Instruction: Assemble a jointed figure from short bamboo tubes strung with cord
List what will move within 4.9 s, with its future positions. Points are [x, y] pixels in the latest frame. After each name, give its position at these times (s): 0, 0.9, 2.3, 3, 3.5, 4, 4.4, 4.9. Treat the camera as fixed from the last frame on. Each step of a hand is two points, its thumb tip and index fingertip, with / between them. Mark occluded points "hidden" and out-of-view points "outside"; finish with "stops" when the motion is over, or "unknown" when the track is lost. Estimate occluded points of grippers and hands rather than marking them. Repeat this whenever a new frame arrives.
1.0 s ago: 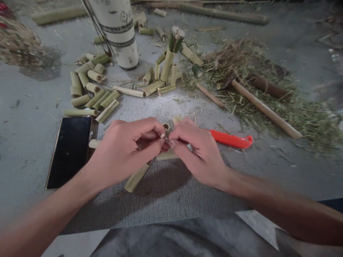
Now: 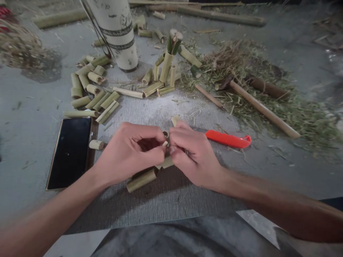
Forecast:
jointed bamboo figure strung with cord: [160, 164] [158, 163] [152, 162] [151, 155] [150, 152] [151, 147] [155, 145] [155, 145]
left hand: [160, 150]/[160, 160] [169, 145]/[157, 162] [134, 194]/[136, 185] [116, 209]/[127, 212] [119, 216]/[121, 225] [113, 232]/[116, 244] [116, 235]/[113, 254] [113, 224]/[110, 238]
right hand: [172, 146]/[185, 158] [172, 145]/[187, 153] [196, 164]/[202, 162] [154, 188]/[144, 192] [147, 189]/[146, 191] [142, 185]/[145, 182] [144, 179]/[146, 176] [160, 170]/[151, 168]

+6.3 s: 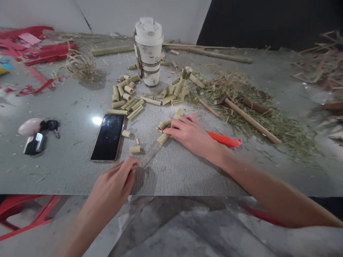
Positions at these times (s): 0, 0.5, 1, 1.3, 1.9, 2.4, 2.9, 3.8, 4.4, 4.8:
jointed bamboo figure strung with cord: [168, 126] [168, 125] [177, 125] [177, 124] [176, 123] [175, 123] [176, 123] [175, 124] [176, 120] [178, 118]
short bamboo tube: [135, 149] [135, 149] [135, 149] [135, 149] [135, 149] [132, 148] [143, 149] [150, 151] [155, 143] [155, 143]
left hand: [132, 170]/[135, 171] [132, 169]/[137, 170] [132, 172]/[138, 169] [130, 173]/[133, 172] [122, 154]/[132, 147] [133, 151]/[136, 145] [141, 153]/[146, 148] [139, 155]/[146, 152] [132, 154]/[135, 159] [132, 149]/[137, 152]
right hand: [170, 133]/[166, 134] [172, 130]/[166, 132] [156, 155]/[153, 157] [149, 153]/[149, 156] [157, 142]/[150, 142] [155, 141]/[154, 145] [153, 145]/[151, 149] [153, 151]/[150, 153] [159, 142]/[158, 143] [161, 140]/[158, 142]

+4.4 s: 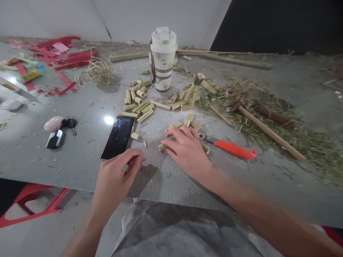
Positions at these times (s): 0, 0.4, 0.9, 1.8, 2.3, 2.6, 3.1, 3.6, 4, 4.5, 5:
jointed bamboo figure strung with cord: [185, 126] [187, 124] [187, 124] [183, 123] [187, 118] stops
short bamboo tube: [162, 147] [162, 147] [164, 146] [174, 138] [173, 138] [173, 134] [174, 137] [171, 137] hidden hidden hidden
small bamboo peg: [145, 144] [145, 144] hidden hidden hidden hidden [173, 134] [174, 137] [175, 139] [176, 142] [177, 142]
left hand: [139, 157]/[142, 162] [140, 152]/[144, 155] [158, 135]/[158, 144] [173, 135]/[174, 142] [175, 134]/[173, 135] [172, 128]/[171, 132] [175, 131]/[168, 130] [174, 131]/[168, 130] [169, 134]/[171, 134] [176, 138]/[175, 136] [174, 137]/[175, 140]
right hand: [166, 147]/[165, 148] [168, 145]/[165, 146] [170, 145]/[165, 142] [183, 123]/[182, 127] [177, 131]/[177, 137] [179, 131]/[177, 136] [179, 131]/[177, 136] [176, 133]/[173, 136] [178, 136]/[177, 139] stops

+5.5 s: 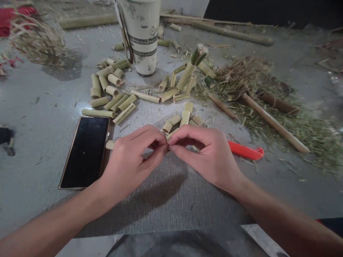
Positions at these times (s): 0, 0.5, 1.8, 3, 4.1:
jointed bamboo figure strung with cord: [184, 121] [185, 121] [185, 120] [183, 129] [187, 126]
short bamboo tube: hidden [170, 145] [171, 149] [159, 144] [164, 148]
left hand: [161, 144]/[166, 152] [165, 144]/[167, 150] [163, 140]/[167, 149] [155, 131]/[152, 131] [156, 141]/[157, 144]
right hand: [173, 146]/[169, 150] [177, 146]/[172, 148] [179, 147]/[174, 149] [148, 176]/[146, 180] [206, 175]/[202, 179]

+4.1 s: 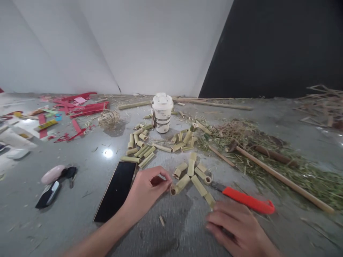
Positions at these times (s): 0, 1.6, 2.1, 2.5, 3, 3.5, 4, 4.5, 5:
thin bamboo sliver: hidden hidden hidden [199, 121] [198, 175] [179, 194] [180, 186] stops
right hand: [212, 221]/[211, 228] [182, 121]/[182, 117] [183, 121]/[184, 118] [198, 118]/[198, 123] [198, 174]/[198, 178] [181, 190]/[179, 193] [187, 185]/[185, 190] [185, 189]/[183, 198] [180, 193]/[181, 191]

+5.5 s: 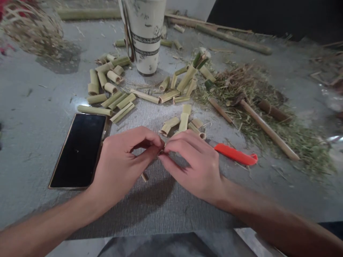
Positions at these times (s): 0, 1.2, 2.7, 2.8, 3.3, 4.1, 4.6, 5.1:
left hand: [156, 144]/[161, 150] [161, 152]/[164, 158] [161, 151]/[162, 155] [163, 151]/[162, 153] [163, 151]/[163, 154] [161, 150]/[161, 155] [162, 147]/[162, 151] [160, 147]/[162, 152]
right hand: [164, 151]/[165, 158] [169, 149]/[164, 159] [168, 150]/[164, 156] [170, 149]/[163, 156] [168, 150]/[166, 156] [170, 150]/[166, 161] [172, 150]/[170, 162] [171, 151]/[166, 160]

